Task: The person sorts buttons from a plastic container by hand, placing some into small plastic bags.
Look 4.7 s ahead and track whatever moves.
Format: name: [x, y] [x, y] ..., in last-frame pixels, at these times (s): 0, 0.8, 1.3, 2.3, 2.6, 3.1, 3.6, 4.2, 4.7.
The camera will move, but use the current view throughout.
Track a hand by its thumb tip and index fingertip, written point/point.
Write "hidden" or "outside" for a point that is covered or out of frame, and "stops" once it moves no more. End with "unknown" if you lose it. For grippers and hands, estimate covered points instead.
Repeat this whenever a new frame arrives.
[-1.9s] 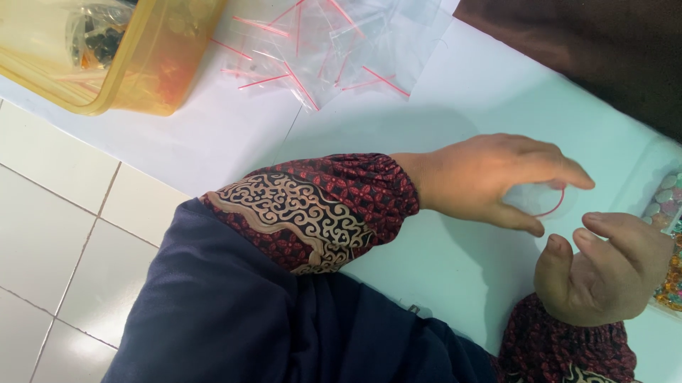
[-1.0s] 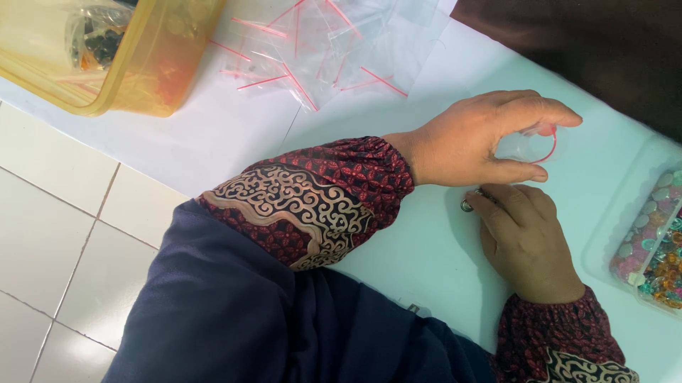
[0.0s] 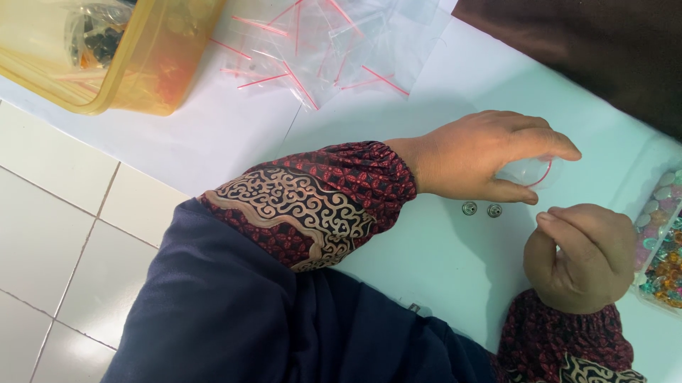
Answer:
small clear zip bag with red seal: [526, 171] [532, 161] [534, 160] [530, 164] [528, 173] [526, 190] [538, 148] [535, 161] [524, 187]
silver metal button: [469, 209] [469, 209] [476, 213] [488, 220] [541, 218] hidden hidden hidden hidden
silver metal button: [494, 211] [494, 211] [494, 211] [494, 211] [494, 211] [493, 220] [492, 228] hidden hidden
left hand: [534, 198]/[573, 158] [543, 190]/[580, 148] [544, 189]/[581, 146] [540, 191]/[577, 152] [539, 198]/[575, 162] [536, 219]/[571, 184] [551, 178]/[586, 132] [544, 193]/[583, 149] [530, 213]/[570, 178]
right hand: [561, 214]/[541, 221] [466, 231]/[478, 185] [458, 230]/[442, 213] [493, 233]/[482, 228] [539, 218]/[529, 229] [554, 203]/[565, 209] [488, 236]/[488, 214] [492, 235]/[484, 223] [564, 224]/[547, 229]

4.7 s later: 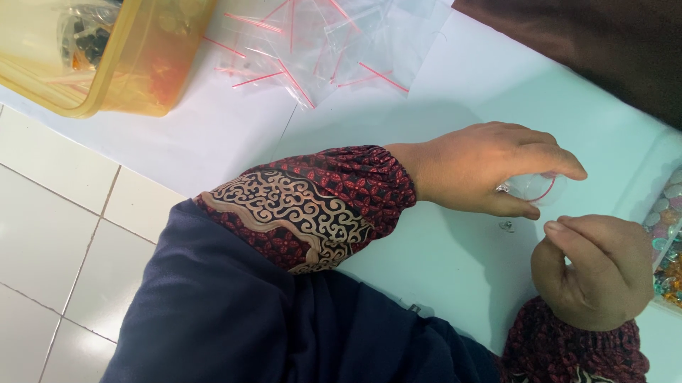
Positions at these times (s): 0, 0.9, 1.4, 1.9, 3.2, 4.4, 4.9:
small clear zip bag with red seal: [529, 186] [538, 171] [529, 186] [527, 188] [525, 190] [530, 170] [527, 213]
left hand: [535, 213]/[576, 178] [549, 196]/[588, 159] [535, 211]/[575, 179] [533, 214]/[573, 182] [530, 210]/[568, 182] [541, 202]/[580, 164] [529, 246]/[575, 212]
right hand: [569, 225]/[552, 230] [515, 218]/[497, 206] [578, 225]/[558, 236] [560, 229]/[559, 232] [500, 242]/[491, 234] [546, 240]/[536, 244] [570, 238]/[572, 242]

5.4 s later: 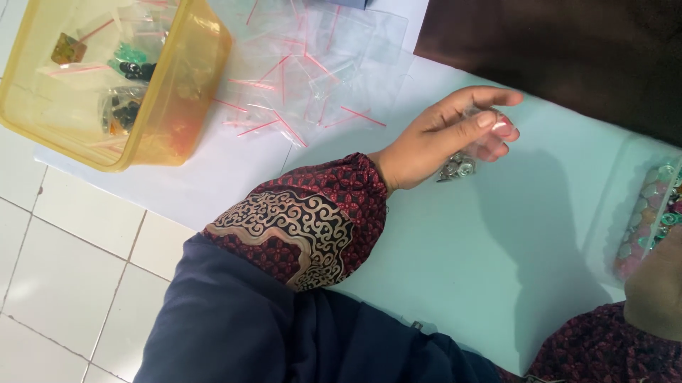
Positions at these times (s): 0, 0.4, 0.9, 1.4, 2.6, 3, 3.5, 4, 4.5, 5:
small clear zip bag with red seal: [471, 149] [497, 189] [546, 192] [536, 196] [523, 201] [517, 205] [489, 212] [492, 215] stops
left hand: [490, 119]/[515, 99] [504, 154]/[553, 155] [528, 192]/[543, 191] [526, 191]/[540, 188] [522, 186]/[529, 184] [500, 195]/[507, 204] [472, 219]/[498, 202] [471, 214]/[493, 194] [483, 219]/[509, 185] [479, 226]/[499, 205]
right hand: [651, 223]/[643, 226] [513, 228]/[521, 201] [526, 216]/[538, 208] [552, 204]/[556, 198] [549, 196]/[548, 195] [530, 228]/[527, 223] [504, 222]/[514, 198] [502, 215]/[516, 196] [500, 214]/[516, 189] [503, 220]/[515, 197]

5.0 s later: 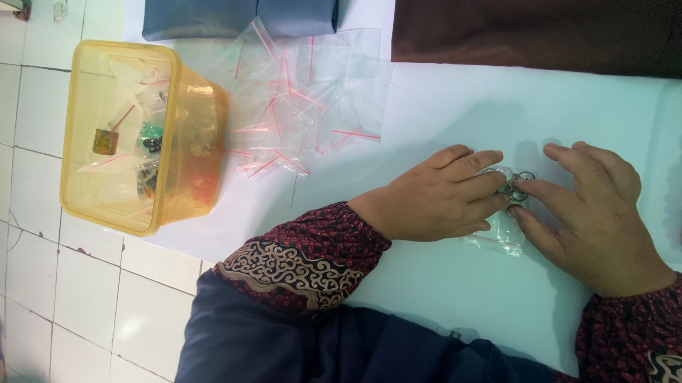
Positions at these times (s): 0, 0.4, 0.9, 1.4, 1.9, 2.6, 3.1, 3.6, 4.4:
small clear zip bag with red seal: [504, 211] [503, 203] [501, 200] [500, 202] [498, 199] [506, 198] [502, 198] [510, 227] [503, 243]
left hand: [490, 222]/[504, 197] [490, 228]/[490, 218] [483, 222]/[473, 221] [478, 217]/[466, 227] [475, 215]/[465, 223] [446, 250]/[475, 232] [447, 247]/[469, 231] [456, 268]/[482, 259] [450, 271]/[469, 269]
right hand: [519, 210]/[525, 183] [514, 237]/[505, 221] [518, 233]/[515, 225] [511, 228]/[523, 220] [512, 224]/[512, 216] [500, 231]/[529, 214] [522, 232]/[535, 209] [493, 291]/[506, 235] [511, 307]/[534, 254]

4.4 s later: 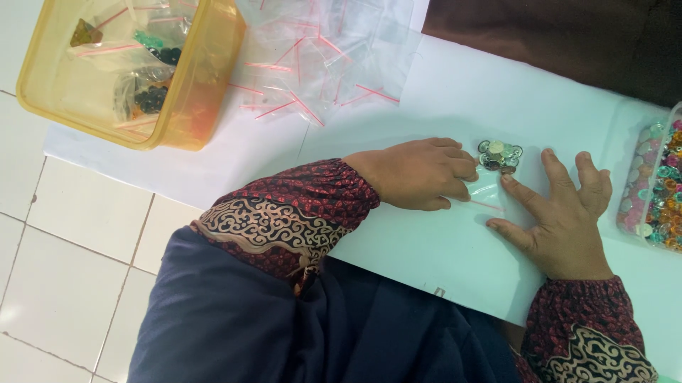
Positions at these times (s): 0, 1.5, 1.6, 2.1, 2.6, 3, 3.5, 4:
small clear zip bag with red seal: [493, 174] [47, 131] outside outside hidden hidden hidden hidden
left hand: [448, 204]/[463, 200] outside outside [31, 272]/[34, 253] [388, 217]/[399, 173] [501, 146]/[523, 113] [635, 122]/[648, 108] [643, 129]/[631, 112]
right hand: [492, 227]/[506, 184] [163, 46]/[158, 42] outside [259, 142]/[257, 126] [410, 184]/[411, 175] [542, 144]/[547, 131] outside [649, 128]/[629, 105]

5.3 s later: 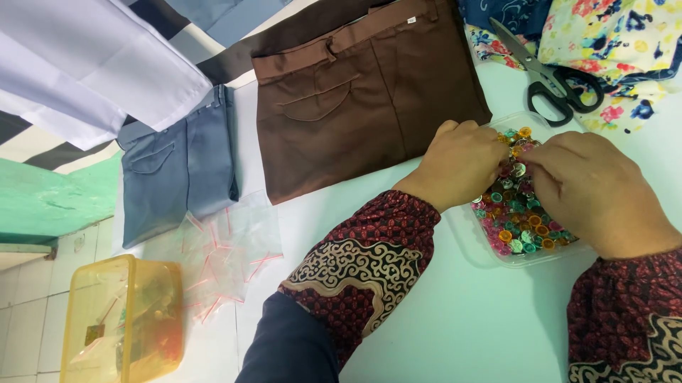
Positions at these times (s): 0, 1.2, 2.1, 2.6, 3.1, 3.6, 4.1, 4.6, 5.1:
orange button: hidden hidden [430, 217] [387, 264] [387, 263] [386, 262] [386, 261] hidden hidden
orange button: hidden hidden hidden hidden hidden hidden [413, 223] [386, 257] [394, 262]
orange button: hidden hidden hidden hidden hidden hidden [451, 216] [424, 256] [400, 292]
left hand: [495, 163]/[490, 172] [486, 162]/[481, 161] [425, 218]/[426, 214] [389, 271]/[385, 257] [470, 180]/[469, 175] [468, 171]/[466, 179] [413, 223]/[412, 222] [387, 259]/[387, 250] [461, 205]/[455, 202]
right hand: [535, 168]/[522, 153] [550, 191]/[543, 183] [496, 230]/[493, 236] [422, 297]/[427, 302] [482, 183]/[484, 174] [487, 186]/[489, 179] [450, 218]/[464, 223] [400, 290]/[415, 294] [486, 202]/[493, 198]

